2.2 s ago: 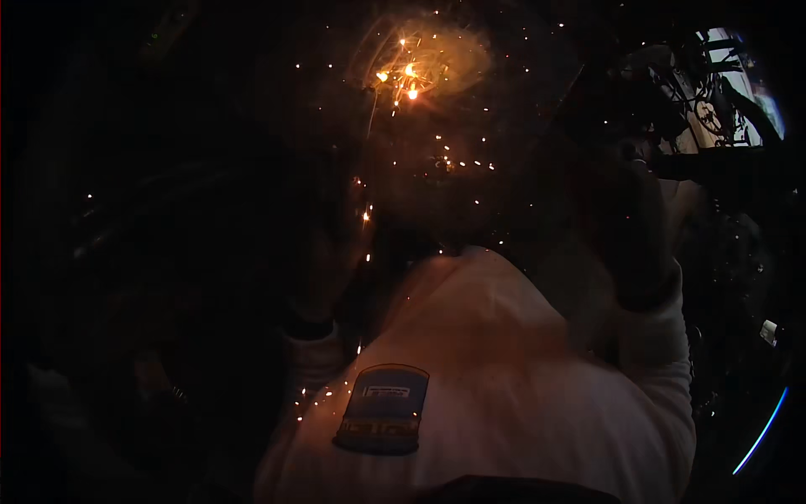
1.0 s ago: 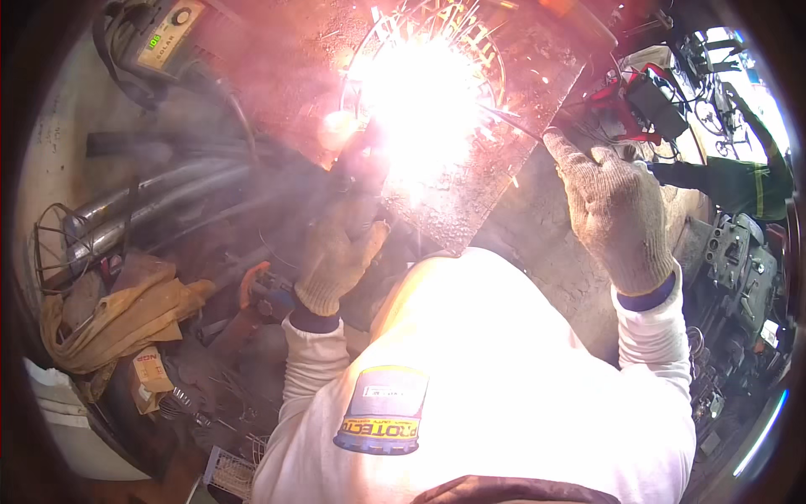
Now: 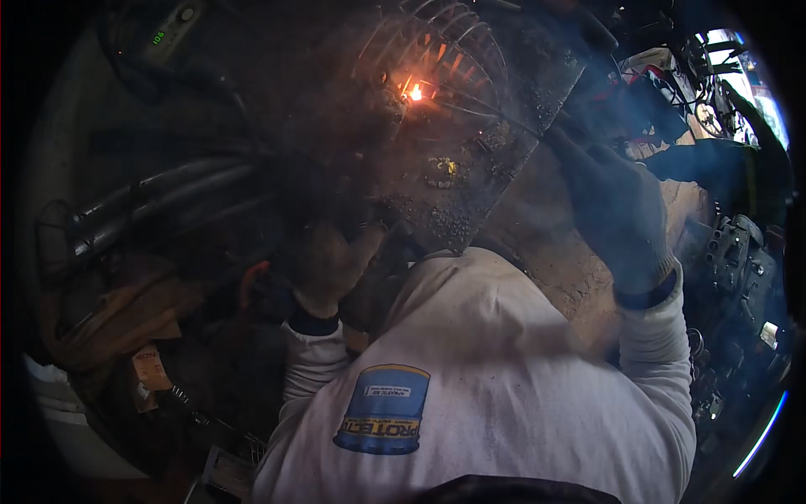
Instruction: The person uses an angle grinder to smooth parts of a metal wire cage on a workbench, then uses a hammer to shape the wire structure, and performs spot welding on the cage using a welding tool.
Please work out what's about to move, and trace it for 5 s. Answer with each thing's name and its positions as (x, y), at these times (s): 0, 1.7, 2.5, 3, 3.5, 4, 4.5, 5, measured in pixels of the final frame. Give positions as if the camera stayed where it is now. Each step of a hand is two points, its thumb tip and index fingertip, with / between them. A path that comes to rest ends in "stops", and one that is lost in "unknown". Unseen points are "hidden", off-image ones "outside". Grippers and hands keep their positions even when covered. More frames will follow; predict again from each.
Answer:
welding electrode holder: (365, 161) (339, 165) (327, 190) (334, 192) (336, 194) (346, 186) (342, 195) (492, 150)
thin dark metal rod: (491, 112) (495, 112) (488, 161) (449, 165) (454, 158) (462, 165) (608, 121) (586, 77)
left hand: (376, 226)/(367, 194) (356, 235)/(346, 207) (351, 253)/(339, 232) (354, 258)/(342, 230) (356, 261)/(344, 234) (365, 255)/(353, 231) (387, 267)/(370, 241) (540, 238)/(502, 207)
right hand: (580, 169)/(548, 129) (582, 169)/(552, 127) (578, 214)/(559, 172) (544, 197)/(527, 155) (548, 195)/(521, 155) (542, 195)/(524, 161) (607, 139)/(601, 118) (520, 58)/(515, 46)

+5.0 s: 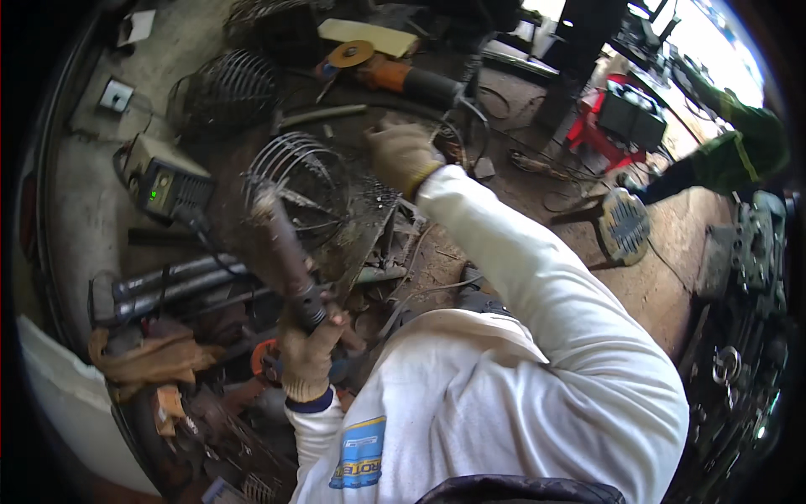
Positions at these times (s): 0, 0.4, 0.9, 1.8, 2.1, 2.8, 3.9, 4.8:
welding electrode holder: (288, 258) (382, 171) (412, 127) (440, 78) (412, 40) (466, 43) (580, 124) (584, 131)
thin dark metal rod: (372, 161) (362, 139) (362, 139) (362, 139) (362, 139) (362, 139) hidden hidden
left hand: (338, 313)/(322, 293) (413, 235)/(392, 213) (447, 242)/(444, 211) (448, 170)/(455, 164) (465, 133)/(449, 114) (278, 98)/(272, 101) (400, 67)/(403, 63) outside
right hand: (381, 151)/(380, 140) (404, 228)/(401, 189) (413, 177)/(394, 147) (482, 138)/(421, 101) (422, 93)/(400, 48) (480, 102)/(450, 48) (566, 162)/(565, 130) (575, 170)/(569, 135)

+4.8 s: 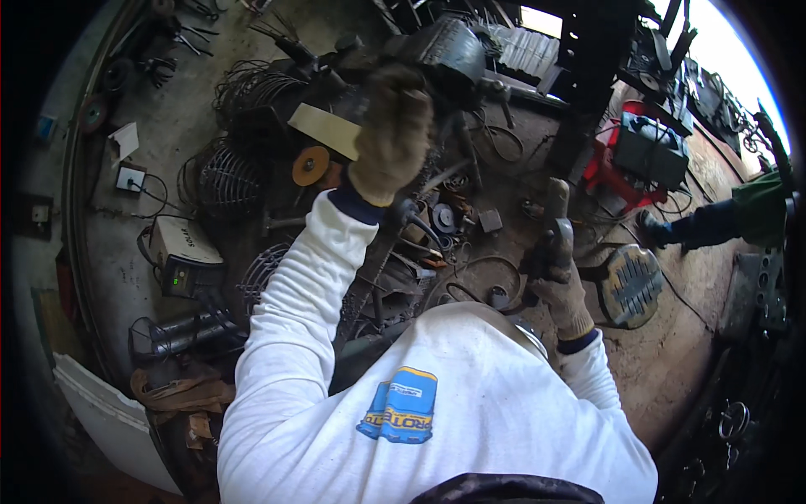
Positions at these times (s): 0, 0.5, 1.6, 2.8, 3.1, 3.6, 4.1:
welding electrode holder: (554, 233) (541, 234) (521, 235) (515, 223) stops
light gray welding electrode: hidden (411, 161) (405, 168) (397, 163) (394, 166) (389, 171) (389, 170)
left hand: (424, 100)/(424, 100) (222, 128)/(238, 112) (209, 144)/(233, 189) (199, 151)/(228, 193) (199, 155)/(228, 196) (198, 162)/(226, 203) (201, 165)/(229, 197)
right hand: (531, 287)/(539, 235) (532, 288)/(523, 235) (513, 288)/(506, 254) (507, 277)/(497, 230) (501, 279)/(496, 238) stops

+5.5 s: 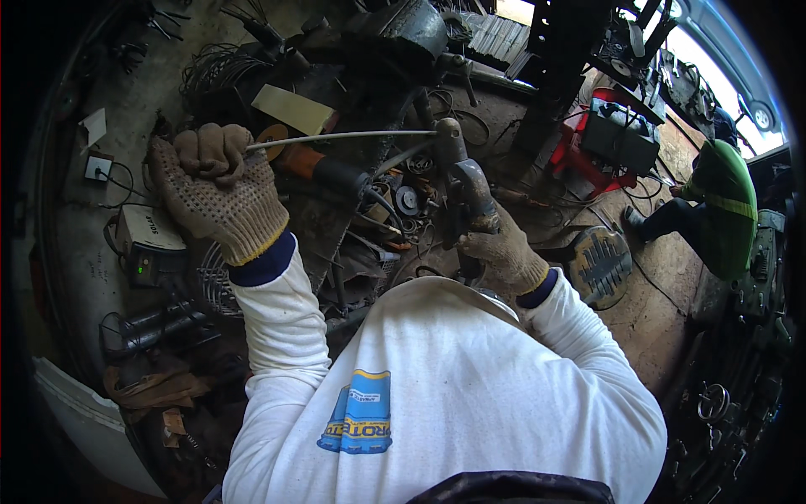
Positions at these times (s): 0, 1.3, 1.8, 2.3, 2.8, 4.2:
welding electrode holder: (466, 192) (489, 185) (492, 185) (491, 184) (490, 181) (535, 22)
light gray welding electrode: (341, 135) (405, 152) (411, 149) (414, 146) (416, 139) hidden
left hand: (161, 139)/(186, 175) (350, 178)/(337, 178) (358, 174)/(355, 179) (365, 170)/(367, 180) (369, 169)/(367, 175) (315, 263)/(312, 252)
right hand: (452, 245)/(449, 197) (474, 251)/(494, 168) (470, 250)/(489, 172) (463, 249)/(486, 175) (458, 244)/(482, 175) (542, 17)/(528, 26)

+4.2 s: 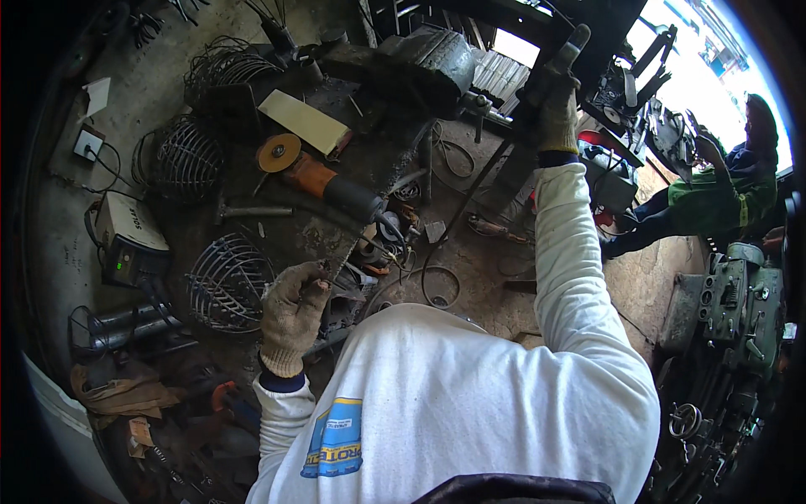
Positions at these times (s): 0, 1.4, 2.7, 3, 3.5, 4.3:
welding electrode holder: (554, 73) (503, 61) (413, 148) (413, 148) hidden hidden
light gray welding electrode: hidden (570, 48) (532, 69) (532, 69) (532, 69) hidden
orange and black angle grinder: (317, 180) (317, 180) (317, 180) (311, 182) (319, 180) (260, 368)
left hand: (326, 282)/(320, 271) (348, 308)/(345, 295) (319, 343)/(312, 327) (308, 348)/(305, 334) (337, 361)/(330, 343) (357, 400)/(329, 347)
right hand: (563, 70)/(546, 76) (471, 74)/(506, 65) (389, 164)/(418, 136) (344, 192)/(356, 151) (348, 201)/(366, 169) (315, 340)/(311, 300)

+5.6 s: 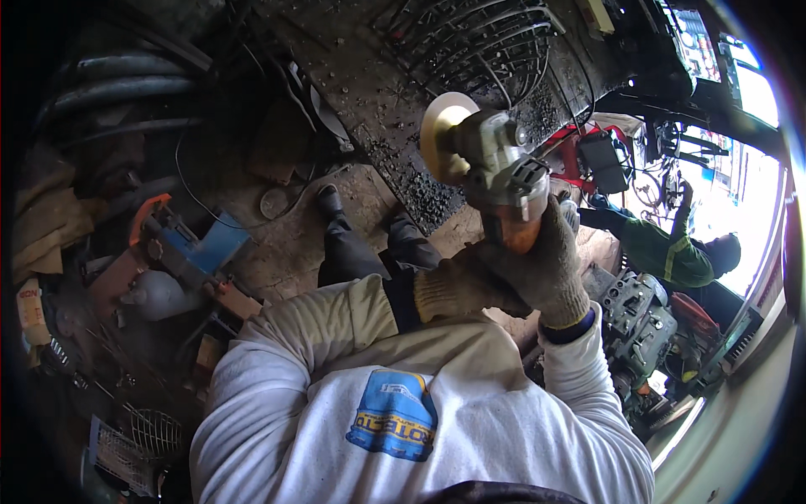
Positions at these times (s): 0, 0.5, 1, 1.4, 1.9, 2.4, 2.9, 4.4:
orange and black angle grinder: (501, 183) (483, 177) (481, 178) (475, 173) (474, 171) (469, 168) (474, 173) (466, 168)
left hand: (486, 237)/(522, 255) (509, 271)/(527, 254) (498, 234)/(515, 244) (479, 224)/(525, 232) (481, 225)/(525, 232) (472, 217)/(525, 224) (469, 227)/(517, 230) (465, 222)/(513, 231)
right hand: (484, 252)/(509, 186) (473, 237)/(499, 177) (466, 235)/(492, 175) (464, 233)/(491, 168) (467, 233)/(492, 168) (461, 230)/(485, 165) (469, 235)/(490, 177) (458, 228)/(485, 166)

